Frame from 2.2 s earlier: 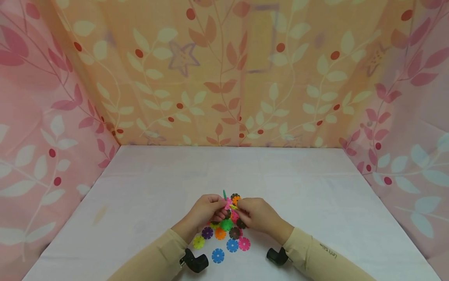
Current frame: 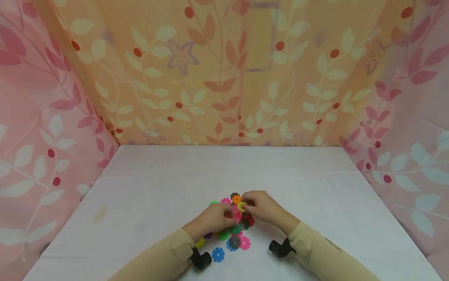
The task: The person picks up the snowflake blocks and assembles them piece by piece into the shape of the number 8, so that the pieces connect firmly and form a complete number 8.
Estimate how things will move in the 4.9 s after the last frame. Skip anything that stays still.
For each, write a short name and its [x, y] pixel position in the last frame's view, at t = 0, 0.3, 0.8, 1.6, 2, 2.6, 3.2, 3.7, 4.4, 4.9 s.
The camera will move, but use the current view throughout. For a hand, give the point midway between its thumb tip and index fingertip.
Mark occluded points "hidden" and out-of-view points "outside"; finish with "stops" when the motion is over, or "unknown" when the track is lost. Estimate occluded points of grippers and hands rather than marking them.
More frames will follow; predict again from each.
chain of joined snowflake blocks: [236, 214] [232, 212] [231, 206] [227, 201] [230, 203] [229, 207] [228, 208] [226, 212] stops
yellow snowflake block: [242, 206] [244, 205] [242, 201] [239, 198] [239, 198] [237, 200] [235, 195] [228, 201] stops
brown snowflake block: [244, 223] [244, 223] [244, 223] [244, 223] [244, 223] [244, 223] [244, 223] [245, 223] [242, 205] [239, 200]
left hand: [233, 223] [231, 206] [234, 208] [235, 202] [234, 198] [230, 205] [234, 202] [229, 205] stops
right hand: [239, 209] [242, 208] [240, 204] [239, 203] [239, 203] [236, 203] [235, 201] [246, 218] [238, 211] [236, 204]

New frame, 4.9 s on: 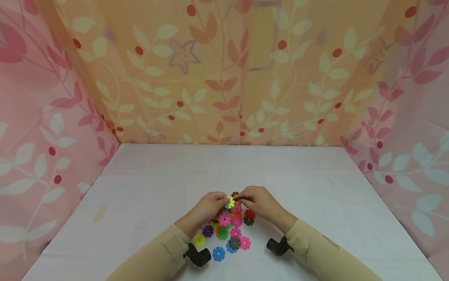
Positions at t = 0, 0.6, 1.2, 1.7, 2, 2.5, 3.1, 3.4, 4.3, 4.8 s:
chain of joined snowflake blocks: [227, 212] [226, 216] [232, 221] [229, 219] [227, 219] [228, 218] [225, 218] [227, 217] stops
yellow snowflake block: [230, 202] [230, 207] [231, 216] [228, 213] [227, 214] [228, 213] [227, 213] [229, 212] [226, 219] [229, 217]
red snowflake block: [250, 215] [250, 215] [250, 215] [249, 213] [243, 197] [240, 199] [239, 200] [240, 198] [232, 201] [234, 200]
brown snowflake block: [248, 220] [248, 220] [248, 220] [248, 220] [248, 220] [248, 220] [248, 220] [248, 220] [248, 221] [243, 199]
left hand: [230, 204] [232, 207] [239, 212] [236, 208] [236, 208] [236, 207] [236, 207] [237, 208] [231, 204] [232, 203]
right hand: [236, 203] [234, 209] [239, 207] [247, 213] [242, 200] [240, 200] [238, 201] [238, 200] [248, 221] [240, 204]

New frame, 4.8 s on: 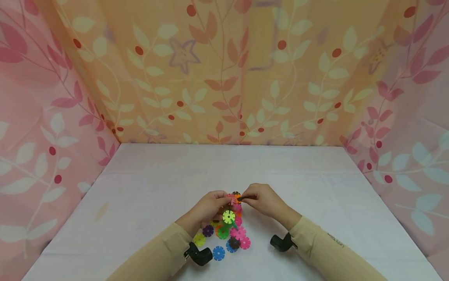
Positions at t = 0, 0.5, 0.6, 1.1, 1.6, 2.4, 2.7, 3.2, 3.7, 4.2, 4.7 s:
chain of joined snowflake blocks: [230, 218] [229, 216] [228, 216] [223, 218] [223, 218] [227, 223] [225, 221] [229, 224] stops
yellow snowflake block: [229, 216] [228, 215] [225, 215] [222, 217] [223, 217] [226, 224] [223, 221] [227, 226] [226, 229] stops
brown snowflake block: [243, 198] [241, 195] [240, 195] [239, 195] [239, 197] [238, 202] [238, 202] [237, 203] [236, 204] [234, 205] [232, 205]
pink snowflake block: [237, 208] [237, 208] [237, 208] [237, 208] [237, 208] [237, 208] [237, 208] [237, 208] [237, 208] [247, 210] [249, 208]

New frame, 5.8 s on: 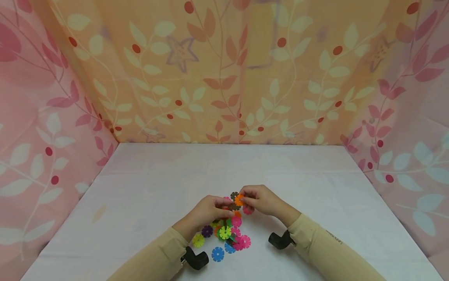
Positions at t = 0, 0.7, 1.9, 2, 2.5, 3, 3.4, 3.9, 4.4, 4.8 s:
red snowflake block: hidden hidden [225, 207] [226, 207] [227, 207] [227, 207] [227, 207] [226, 212] [225, 217] [223, 215]
orange snowflake block: [240, 200] [240, 201] [244, 200] [245, 198] [246, 199] [245, 199] [245, 200] [240, 200] [232, 201] [229, 200]
left hand: [234, 210] [234, 212] [237, 210] [237, 210] [238, 208] [238, 209] [238, 209] [239, 209] [233, 204] [228, 202]
right hand: [239, 202] [238, 204] [243, 204] [243, 203] [244, 202] [244, 202] [242, 203] [239, 204] [242, 201] [247, 210]

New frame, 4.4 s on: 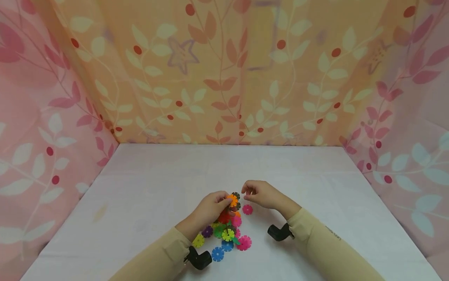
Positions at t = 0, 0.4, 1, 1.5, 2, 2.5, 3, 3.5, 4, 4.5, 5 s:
chain of joined snowflake blocks: [227, 225] [227, 224] [227, 224] [225, 226] [226, 228] [230, 231] [223, 219] [223, 213] [224, 213] [226, 216] [227, 220]
yellow snowflake block: [228, 234] [228, 234] [228, 235] [225, 237] [227, 240] [234, 244] [229, 231] [229, 224] [231, 225] [234, 228] [236, 231]
red snowflake block: [224, 217] [223, 215] [223, 217] [221, 218] [221, 220] [224, 228] [217, 218] [217, 213] [219, 213] [221, 214] [223, 217]
orange snowflake block: [232, 201] [229, 200] [229, 200] [228, 201] [228, 203] [227, 213] [217, 205] [217, 197] [217, 196] [219, 198] [222, 201]
pink snowflake block: [248, 209] [248, 209] [238, 198] [236, 197] [234, 198] [229, 201] [224, 194] [222, 187] [223, 187] [226, 188] [228, 191]
brown snowflake block: [236, 195] [236, 195] [236, 195] [236, 195] [236, 195] [236, 195] [236, 195] [235, 197] [240, 200] [245, 200] [246, 200]
left hand: [233, 204] [228, 202] [229, 202] [229, 203] [229, 204] [233, 207] [224, 197] [224, 190] [224, 189] [227, 191] [229, 194]
right hand: [242, 201] [246, 210] [236, 201] [235, 201] [232, 204] [230, 205] [236, 204] [235, 202] [237, 205] [243, 207] [244, 205]

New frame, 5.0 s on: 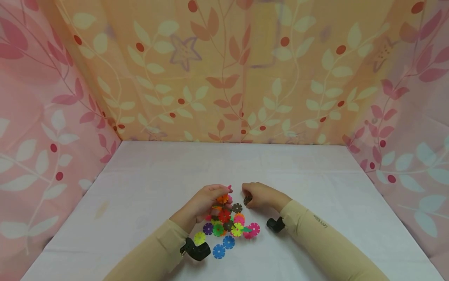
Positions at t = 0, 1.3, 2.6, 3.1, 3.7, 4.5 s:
chain of joined snowflake blocks: [228, 218] [226, 225] [224, 227] [229, 231] stops
yellow snowflake block: [237, 229] [232, 235] [229, 240] [238, 246] [238, 249] [242, 248]
red snowflake block: [224, 215] [221, 223] [219, 227] [224, 233] [224, 240] [228, 238]
orange snowflake block: [223, 199] [224, 204] [224, 206] [222, 212] [219, 220] [221, 219]
pink snowflake block: [229, 189] [230, 201] [232, 205] [232, 207] [224, 211] [225, 210]
brown snowflake block: [248, 198] [239, 197] [239, 199] [238, 200] [229, 206] [228, 204]
left hand: [230, 192] [232, 203] [234, 207] [235, 210] [227, 206] [228, 205]
right hand: [246, 203] [239, 200] [238, 203] [235, 205] stops

